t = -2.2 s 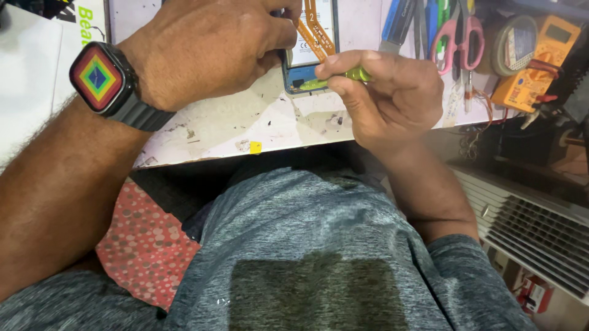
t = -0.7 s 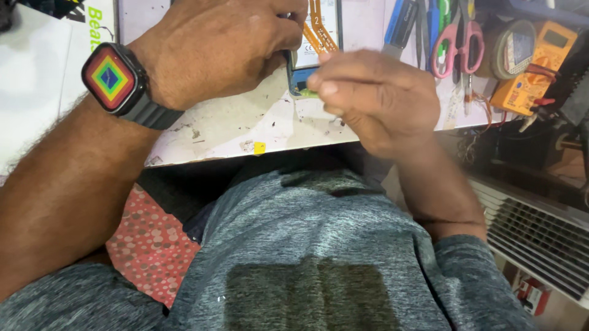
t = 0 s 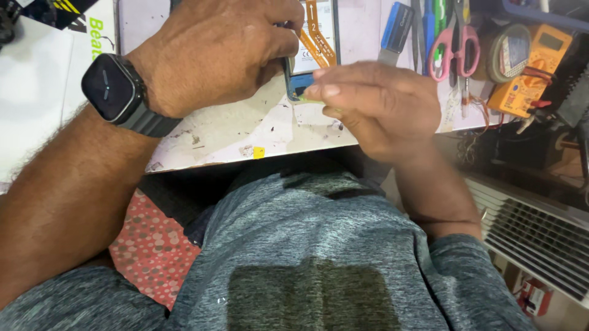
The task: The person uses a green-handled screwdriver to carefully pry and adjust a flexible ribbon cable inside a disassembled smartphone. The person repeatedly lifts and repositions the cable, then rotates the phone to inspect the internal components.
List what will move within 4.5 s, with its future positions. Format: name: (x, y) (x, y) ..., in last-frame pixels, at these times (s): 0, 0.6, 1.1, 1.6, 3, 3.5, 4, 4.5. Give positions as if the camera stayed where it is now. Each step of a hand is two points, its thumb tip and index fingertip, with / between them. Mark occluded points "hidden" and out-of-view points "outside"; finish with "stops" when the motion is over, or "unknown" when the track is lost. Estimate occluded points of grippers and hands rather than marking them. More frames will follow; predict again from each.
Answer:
green-handled screwdriver: (309, 98) (309, 101) (310, 98) hidden (312, 71) (308, 40) (298, 50) (295, 56)
opened blue smartphone with orange ribbon cables: (312, 34) (309, 32) (310, 32) (305, 24) (297, 16) (288, 4) (283, 2) (277, 5)
left hand: (277, 70)/(281, 56) (277, 68)/(279, 56) (277, 65)/(279, 55) (264, 62)/(276, 42) (264, 68)/(268, 60) (268, 68)/(260, 74) (265, 71)/(261, 69) (274, 69)/(265, 68)
right hand: (316, 106)/(316, 91) (313, 119)/(318, 104) (310, 117)/(319, 98) (302, 100)/(306, 83) (328, 68)/(329, 62) (316, 16)/outside (298, 25)/outside (289, 25)/outside

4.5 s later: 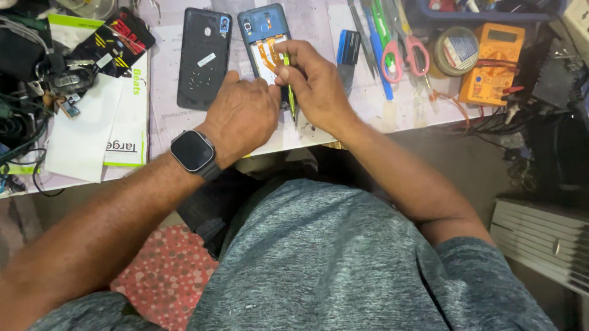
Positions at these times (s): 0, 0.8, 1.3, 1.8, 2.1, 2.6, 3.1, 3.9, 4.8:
green-handled screwdriver: (290, 90) (303, 90) (345, 59) (344, 58) (346, 69) (349, 84) hidden hidden (360, 67)
opened blue smartphone with orange ribbon cables: (268, 55) (282, 69) (282, 69) (282, 69) (282, 69) (282, 69) (282, 69) (282, 69) (273, 58)
left hand: (273, 102)/(267, 103) (195, 90)/(188, 92) (266, 124)/(259, 122) (273, 136)/(262, 144) (273, 139)/(263, 146) (274, 141)/(269, 137) (275, 144)/(270, 138) (273, 144)/(263, 109) (214, 97)/(175, 62)
right hand: (282, 68)/(278, 47) (302, 68)/(301, 48) (341, 64)/(343, 66) (338, 65)/(341, 68) (334, 47)/(334, 59) (347, 52)/(351, 49) (347, 50)/(351, 42) (341, 69)/(345, 61) (281, 96)/(295, 66)

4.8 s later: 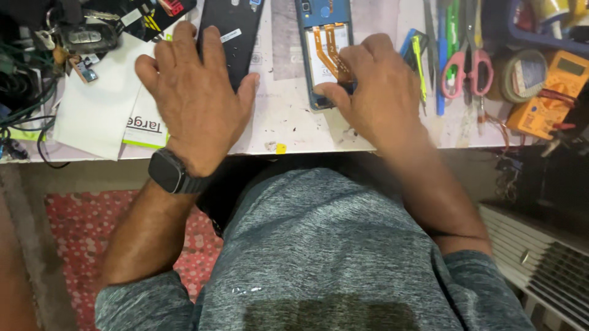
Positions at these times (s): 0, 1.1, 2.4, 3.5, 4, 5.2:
opened blue smartphone with orange ribbon cables: (328, 44) (337, 56) (355, 77) (346, 68) (357, 84) (346, 79)
left hand: (250, 80)/(212, 34) (298, 87)/(290, 35) unknown
right hand: (325, 88)/(349, 55) (352, 58)/(343, 40) (394, 115)/(370, 49) (372, 122)/(368, 58) (387, 61)/(372, 30) (343, 136)/(347, 45)

